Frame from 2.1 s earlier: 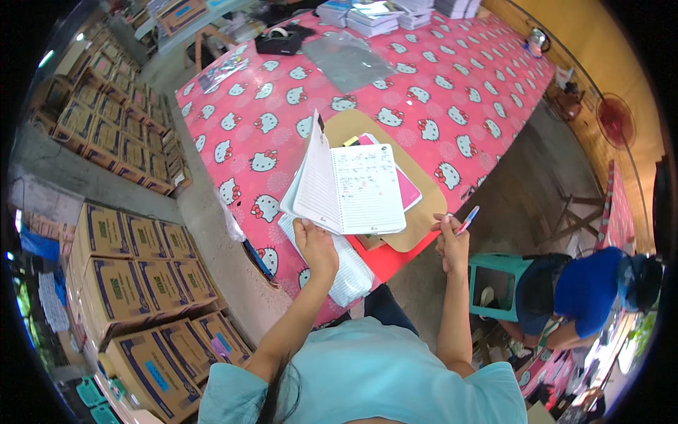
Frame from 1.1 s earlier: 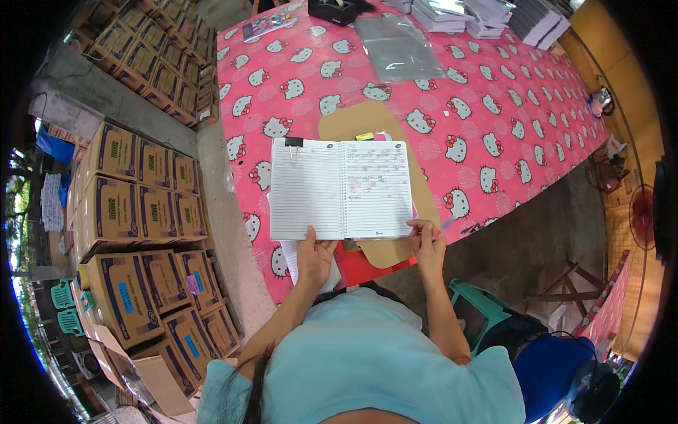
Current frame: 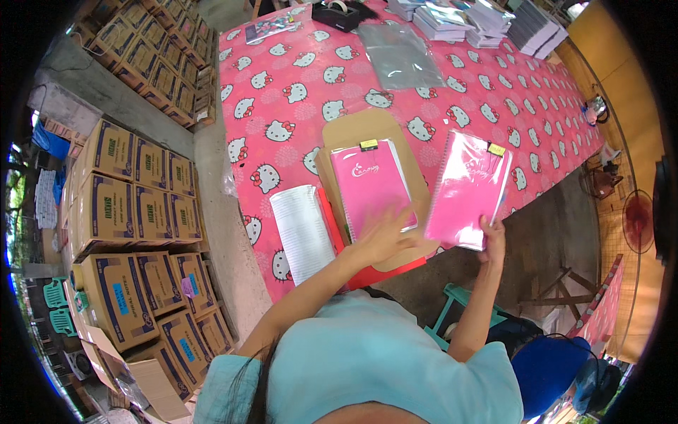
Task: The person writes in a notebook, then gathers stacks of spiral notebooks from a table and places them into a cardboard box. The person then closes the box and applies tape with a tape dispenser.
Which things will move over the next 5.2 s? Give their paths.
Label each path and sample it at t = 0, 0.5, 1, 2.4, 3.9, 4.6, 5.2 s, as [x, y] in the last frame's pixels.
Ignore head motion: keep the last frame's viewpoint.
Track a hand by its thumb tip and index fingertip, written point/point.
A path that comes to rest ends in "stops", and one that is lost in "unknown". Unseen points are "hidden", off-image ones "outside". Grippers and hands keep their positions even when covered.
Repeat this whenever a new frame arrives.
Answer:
pink spiral notebook: [468, 191] [460, 195] [460, 195] [460, 194] [380, 198] [382, 204] [382, 204]
pink spiral notebook: [371, 189] [367, 187] [344, 192] [361, 192] hidden hidden hidden
blue ballpoint pen: [486, 202] [521, 201] [416, 190] [505, 205] [410, 198] [335, 213] [111, 346]
left hand: [411, 236]/[413, 205] [353, 230]/[349, 218] [325, 233]/[317, 220] [351, 238]/[338, 211] [370, 223]/[353, 206] [291, 300]/[282, 268] [182, 392]/[173, 386]
right hand: [481, 217]/[481, 208] [509, 190]/[490, 188] [382, 175]/[386, 184] [488, 203]/[487, 203] [404, 216]/[418, 197] [310, 219]/[302, 194] [118, 349]/[114, 344]

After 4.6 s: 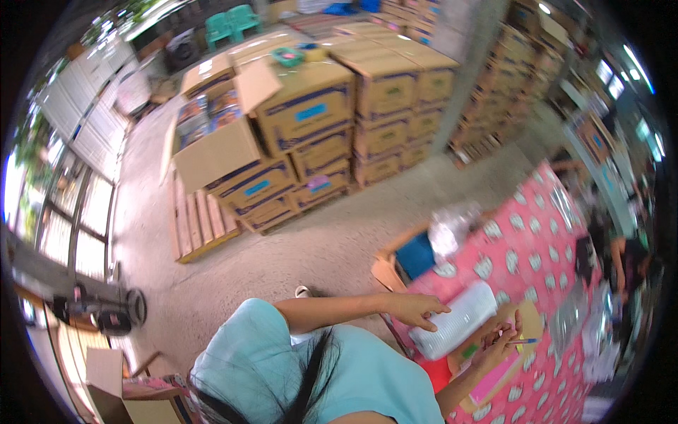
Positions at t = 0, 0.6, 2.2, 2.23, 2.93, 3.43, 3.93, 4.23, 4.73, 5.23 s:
blue ballpoint pen: [519, 341] [274, 108] hidden hidden hidden hidden hidden hidden hidden hidden
left hand: [432, 332]/[446, 313] [232, 203]/[231, 187] [190, 219]/[195, 213] [192, 218]/[198, 212] [336, 190]/[356, 181] [446, 117]/[452, 113] [521, 116]/[529, 121] [541, 109]/[544, 111] [531, 131]/[525, 136] [548, 119]/[545, 120]
right hand: [517, 330]/[517, 314] [277, 119]/[277, 112] [189, 146]/[188, 123] [191, 146]/[191, 123] [378, 188]/[398, 163] [452, 135]/[457, 127] [521, 144]/[527, 148] [555, 121]/[560, 120] [570, 101]/[571, 97] [589, 105]/[591, 107]

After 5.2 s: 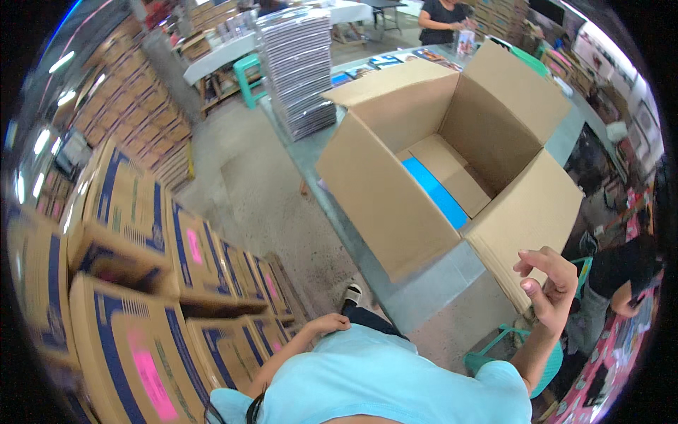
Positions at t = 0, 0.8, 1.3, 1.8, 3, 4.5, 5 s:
blue paper sheets: [434, 193] [394, 179] [407, 236] [456, 79] [343, 135] [323, 134] [323, 134]
purple cartoon notebook: hidden [343, 116] [343, 116] [318, 134] [331, 142] [325, 136] [325, 136]
wrapped spiral notebook pack: hidden hidden hidden [305, 32] [305, 32] [382, 54] [457, 175]
wrapped spiral notebook pack: hidden hidden hidden hidden hidden [378, 53] [383, 114]
left hand: [350, 326]/[349, 327] [335, 164]/[353, 151] [339, 144]/[338, 141] [341, 160]/[348, 147] [333, 143]/[341, 141] [303, 31]/[339, 21] [329, 86]/[349, 88]
right hand: [514, 287]/[520, 254] [408, 203]/[409, 183] [409, 203]/[403, 186] [491, 111]/[508, 111] [330, 196]/[329, 194] [374, 104]/[396, 97] [465, 180]/[476, 195]

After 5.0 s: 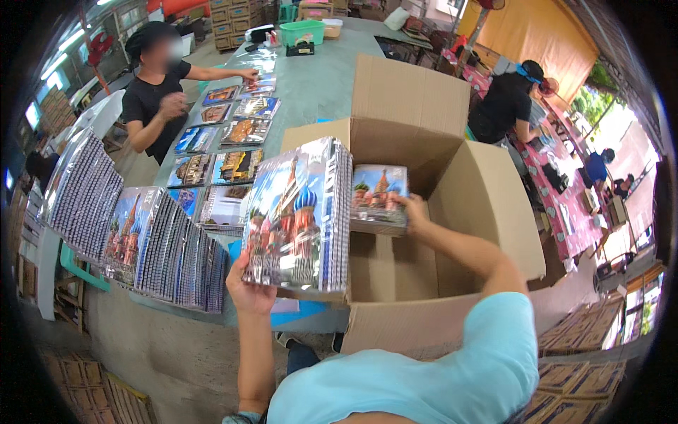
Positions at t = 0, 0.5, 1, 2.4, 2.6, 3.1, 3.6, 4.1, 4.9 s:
wrapped spiral notebook pack: [379, 196] [369, 203] [355, 213] stops
wrapped spiral notebook pack: [299, 217] [395, 164] [404, 213] stops
wrapped spiral notebook pack: [72, 175] [72, 175] [72, 175] [72, 175] [67, 180] [205, 168] [456, 223] [356, 274] [352, 272]
wrapped spiral notebook pack: hidden hidden hidden [88, 205] [81, 209] [94, 227] [250, 242] [259, 273] [405, 273]
left hand: [239, 253]/[256, 231] [359, 240]/[332, 194] [344, 326]/[333, 318] [66, 236]/[56, 228] [68, 235]/[60, 217] [56, 354]/[35, 208] [169, 255]/[191, 230] [187, 294]/[206, 263] [185, 279]/[167, 231]
right hand: [393, 196]/[401, 194] [430, 144]/[427, 116] [428, 187]/[432, 166] [77, 164]/[116, 152] [58, 179]/[85, 170] [213, 203]/[188, 182] [498, 228]/[481, 222] [372, 289]/[380, 281] [447, 250]/[451, 223]

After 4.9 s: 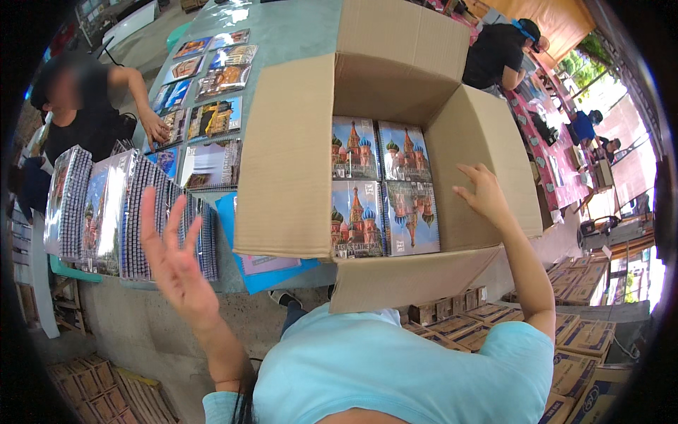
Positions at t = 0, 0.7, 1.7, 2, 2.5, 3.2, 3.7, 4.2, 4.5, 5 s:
wrapped spiral notebook pack: [108, 212] [108, 212] [258, 207] [352, 173] [381, 128] [357, 137] stops
wrapped spiral notebook pack: hidden hidden [71, 312] [179, 241] [216, 211] [435, 135] [407, 139] [412, 146] stops
wrapped spiral notebook pack: [66, 204] [66, 204] [66, 204] [66, 204] [66, 204] [66, 204] [66, 204] [66, 204] [62, 202] [133, 181]
left hand: [177, 257]/[146, 199] [106, 340]/[95, 336] [144, 358]/[80, 235] [174, 269]/[162, 180] [174, 267]/[193, 230] [306, 200]/[235, 129] [119, 294]/[102, 274] [71, 311]/[64, 306] [74, 253]/[61, 242] [97, 313]/[55, 260]
right hand: [455, 191]/[458, 163] [356, 121]/[355, 117] [260, 223]/[237, 204] [444, 206]/[414, 183] [401, 130]/[399, 127] [448, 124]/[464, 82] [387, 182]/[389, 135] [325, 101]/[319, 74] [57, 217]/[96, 167] [161, 190]/[145, 187]

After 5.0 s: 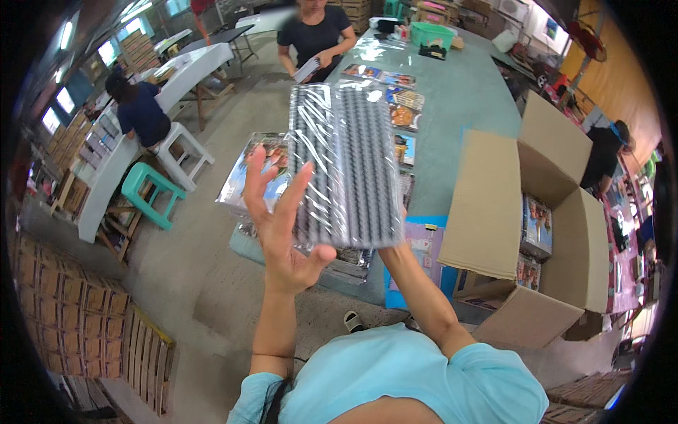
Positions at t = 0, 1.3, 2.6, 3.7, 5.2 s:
wrapped spiral notebook pack: [371, 164] [518, 261] stops
wrapped spiral notebook pack: [316, 164] [460, 223] [539, 274] stops
wrapped spiral notebook pack: [335, 214] [335, 214] [332, 215] [523, 248] [511, 200]
wrapped spiral notebook pack: hidden hidden hidden [464, 234] [548, 220]
left hand: [357, 258]/[311, 176] [466, 257]/[447, 217] [296, 250]/[278, 252] [442, 259]/[404, 157] [487, 223]/[449, 182]
right hand: [393, 185]/[366, 175] [526, 262]/[524, 252] [372, 223]/[391, 209] [519, 268]/[503, 259] [552, 232]/[560, 202]

